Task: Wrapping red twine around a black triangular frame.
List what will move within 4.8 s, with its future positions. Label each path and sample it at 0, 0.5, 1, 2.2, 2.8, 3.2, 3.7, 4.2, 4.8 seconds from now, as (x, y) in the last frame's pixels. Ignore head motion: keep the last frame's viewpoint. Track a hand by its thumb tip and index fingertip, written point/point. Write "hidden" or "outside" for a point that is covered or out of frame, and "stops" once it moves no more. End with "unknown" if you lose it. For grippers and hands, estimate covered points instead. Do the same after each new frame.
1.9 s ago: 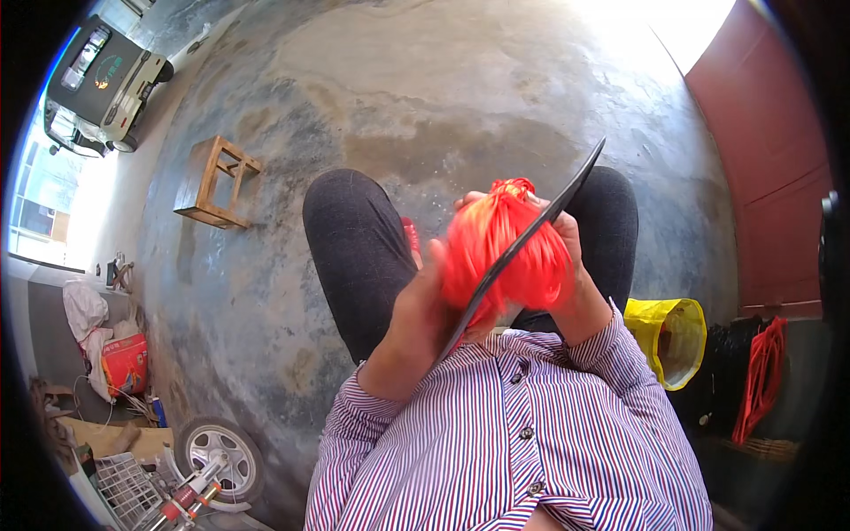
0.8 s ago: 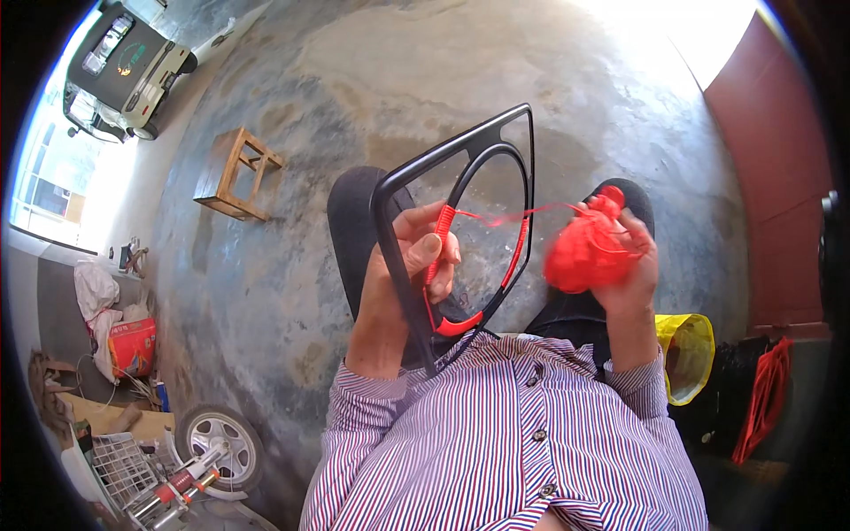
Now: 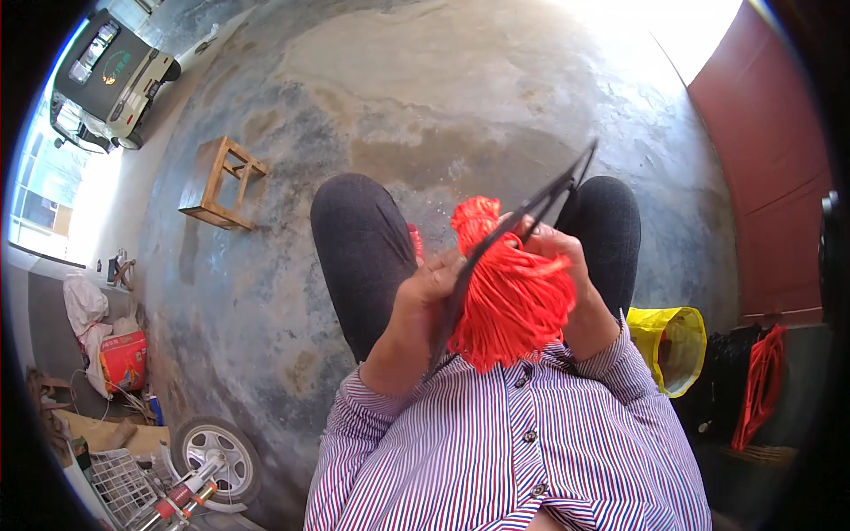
black triangular frame: (505, 236) (529, 267) (478, 240) (477, 208) (524, 256) (485, 240) (464, 235) (465, 233) (474, 232)
bundle of red twine: (507, 285) (513, 252) (627, 273) (484, 271) (513, 265) (589, 276) (569, 295) (568, 299) (573, 305)
left hand: (460, 258)/(495, 239) (444, 239)/(525, 255) (431, 259)/(462, 224) (443, 245)/(475, 227) (441, 245)/(505, 240) (433, 247)/(478, 223) (417, 240)/(451, 225) (414, 219)/(448, 264) (431, 219)/(463, 243)
right hand: (541, 227)/(501, 221) (542, 199)/(507, 203) (661, 201)/(630, 230) (486, 247)/(490, 217) (543, 204)/(489, 202) (627, 227)/(586, 226) (594, 235)/(555, 248) (588, 244)/(545, 260) (589, 255)/(544, 264)

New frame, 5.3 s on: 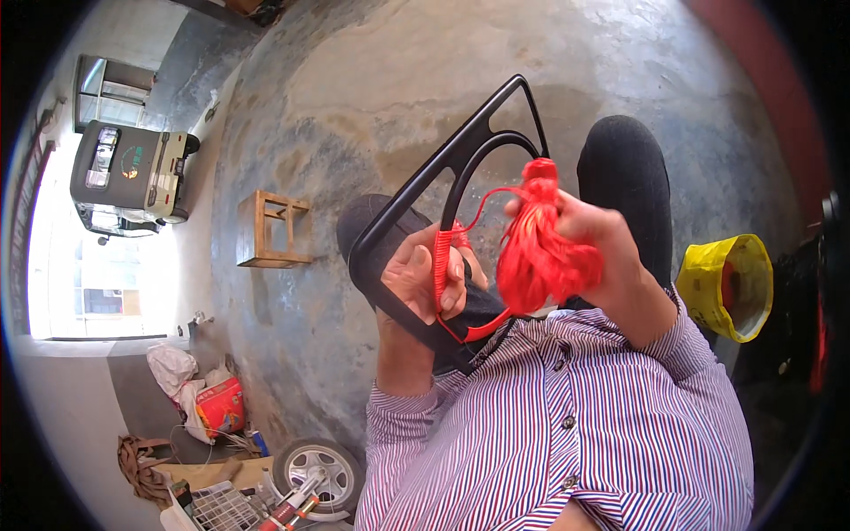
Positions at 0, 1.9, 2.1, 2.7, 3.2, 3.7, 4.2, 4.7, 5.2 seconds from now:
black triangular frame: (458, 219) (472, 220) (455, 230) (433, 233) (460, 206) (517, 238) (521, 231) (451, 232) (419, 243)
bundle of red twine: (542, 242) (547, 281) (574, 268) (596, 195) (476, 264) (506, 290) (506, 246) (607, 233) (686, 261)
left hand: (406, 250)/(441, 221) (457, 268)/(469, 228) (434, 267)/(446, 220) (390, 257)/(406, 222) (410, 242)/(464, 211) (444, 274)/(493, 224) (402, 245)/(495, 225) (390, 258)/(441, 222) (388, 257)/(387, 215)
right hand: (562, 231)/(522, 200) (590, 223)/(532, 212) (621, 201)/(550, 204) (633, 133)/(592, 137) (456, 245)/(471, 188) (515, 212)/(461, 223) (531, 185)/(498, 186) (626, 142)/(587, 164) (713, 164)/(691, 196)

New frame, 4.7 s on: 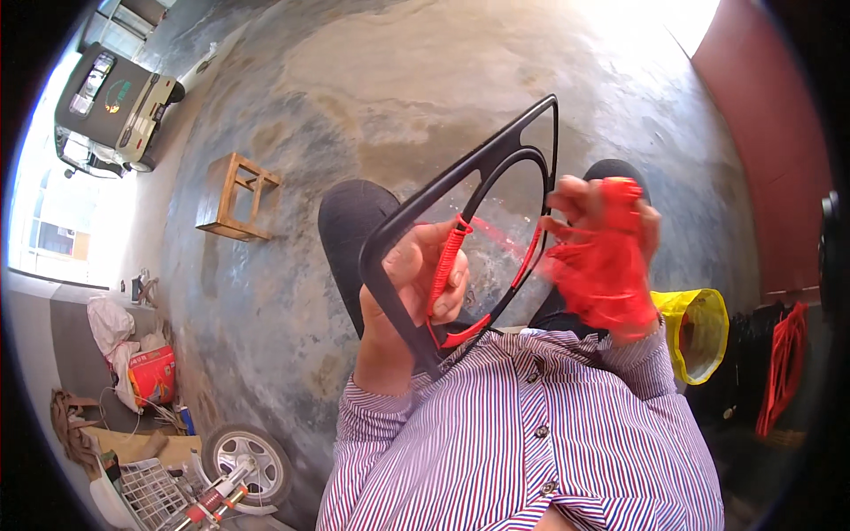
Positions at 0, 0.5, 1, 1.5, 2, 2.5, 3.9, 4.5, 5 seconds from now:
black triangular frame: (467, 232) (425, 237) (448, 232) (484, 218) (543, 266) (493, 234) (450, 233) (490, 216) (520, 250)
bundle of red twine: (606, 263) (673, 299) (550, 241) (489, 265) (525, 290) (543, 233) (546, 230) (496, 268) (498, 204)
left hand: (401, 246)/(456, 220) (391, 245)/(395, 201) (393, 235)/(433, 206) (478, 254)/(495, 222) (450, 261)/(492, 229) (405, 242)/(497, 227) (403, 233)/(440, 205) (466, 258)/(494, 217) (410, 235)/(518, 244)
right hand: (639, 187)/(601, 198) (710, 222)/(688, 245) (596, 237)/(550, 192) (511, 249)/(514, 225) (532, 220)/(472, 226) (591, 206)/(557, 201) (585, 216)/(553, 195) (540, 204)/(517, 208) (559, 196)/(530, 190)

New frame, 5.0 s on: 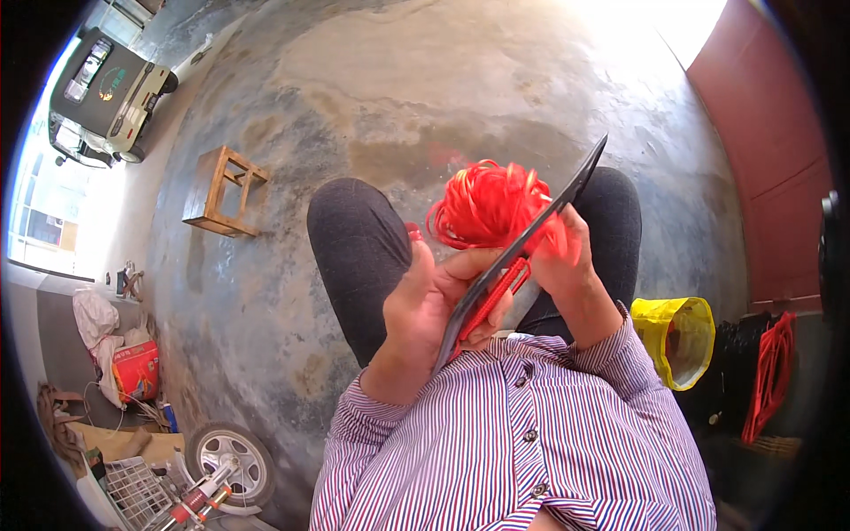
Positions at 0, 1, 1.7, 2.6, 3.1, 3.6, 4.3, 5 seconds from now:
black triangular frame: (515, 255) (425, 241) (473, 204) (509, 247) (460, 235) (442, 237) (469, 206) (515, 253)
bundle of red twine: (491, 208) (609, 293) (480, 262) (510, 216) (605, 267) (595, 264) (478, 260) (498, 215)
left hand: (406, 237)/(513, 249) (385, 245)/(399, 200) (444, 240)/(476, 217) (412, 240)/(504, 242) (417, 253)/(446, 215) (405, 245)/(420, 197) (462, 251)/(473, 213) (405, 242)/(510, 251)
right hand: (552, 203)/(524, 196) (651, 234)/(602, 237) (482, 247)/(498, 216) (562, 205)/(538, 198) (635, 213)/(604, 222) (617, 210)/(588, 213) (506, 240)/(499, 230) (549, 195)/(515, 188)

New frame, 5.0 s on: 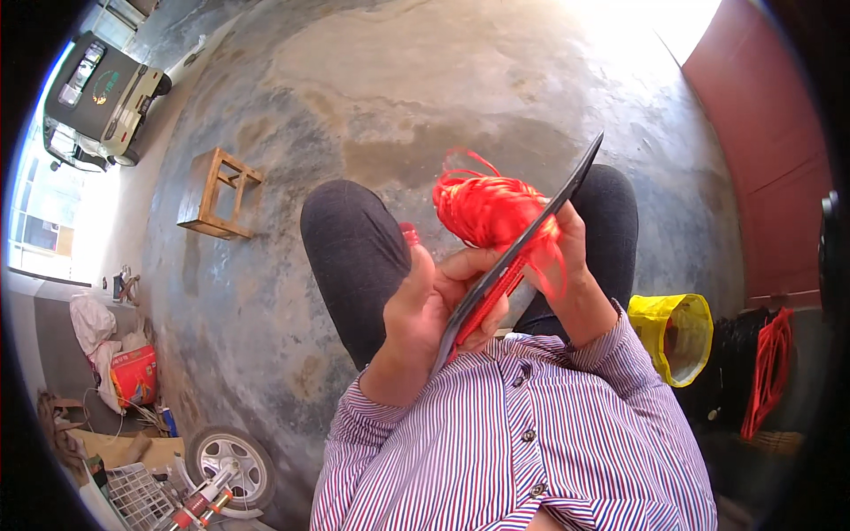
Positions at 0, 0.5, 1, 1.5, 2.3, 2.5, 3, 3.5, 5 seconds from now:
black triangular frame: (513, 255) (469, 242) (445, 238) (441, 239) (444, 242) (442, 237) (449, 233) (480, 220) (497, 239)
bundle of red twine: (494, 215) (574, 282) (553, 272) (543, 283) (544, 289) (548, 284) (504, 287) (478, 277) (573, 282)
left hand: (401, 246)/(507, 253) (440, 256)/(465, 210) (401, 242)/(431, 212) (404, 204)/(451, 236) (414, 201)/(449, 235) (412, 204)/(448, 223) (389, 223)/(445, 209) (448, 251)/(483, 218) (490, 265)/(502, 226)
right hand: (546, 194)/(512, 188) (627, 247)/(574, 241) (580, 214)/(548, 219) (563, 231)/(527, 238) (561, 236)/(522, 243) (567, 227)/(534, 237) (528, 287)/(491, 235) (529, 215)/(509, 220) (615, 268)/(565, 270)

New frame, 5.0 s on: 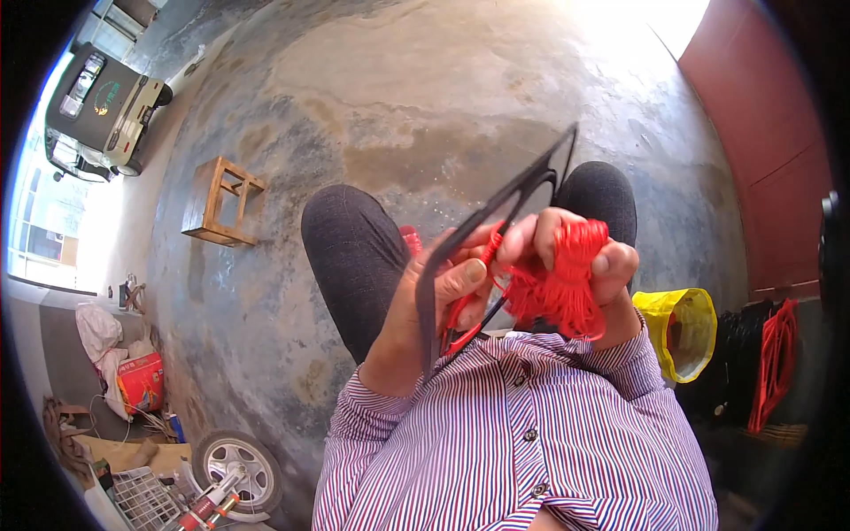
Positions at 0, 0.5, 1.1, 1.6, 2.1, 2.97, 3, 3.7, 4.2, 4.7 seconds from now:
black triangular frame: (489, 236) (460, 239) (464, 238) (467, 210) (528, 259) (467, 242) (466, 242) (472, 205) (485, 226) (513, 257)
bundle of red twine: (564, 276) (567, 274) (583, 224) (475, 257) (497, 284) (542, 291) (549, 291) (494, 288) (470, 283) (486, 227)
left hand: (482, 261)/(495, 224) (431, 246)/(447, 200) (433, 244)/(456, 212) (420, 243)/(469, 230) (448, 268)/(475, 232) (442, 256)/(461, 207) (441, 256)/(460, 206) (408, 215)/(477, 205) (428, 245)/(472, 224) (412, 220)/(503, 224)
right hand: (607, 260)/(556, 264) (613, 237)/(560, 230) (616, 187)/(596, 175) (470, 248)/(486, 208) (517, 216)/(465, 227) (590, 273)/(538, 256) (590, 271)/(537, 254) (496, 293)/(490, 239) (520, 212)/(482, 212) (518, 178)/(488, 176)

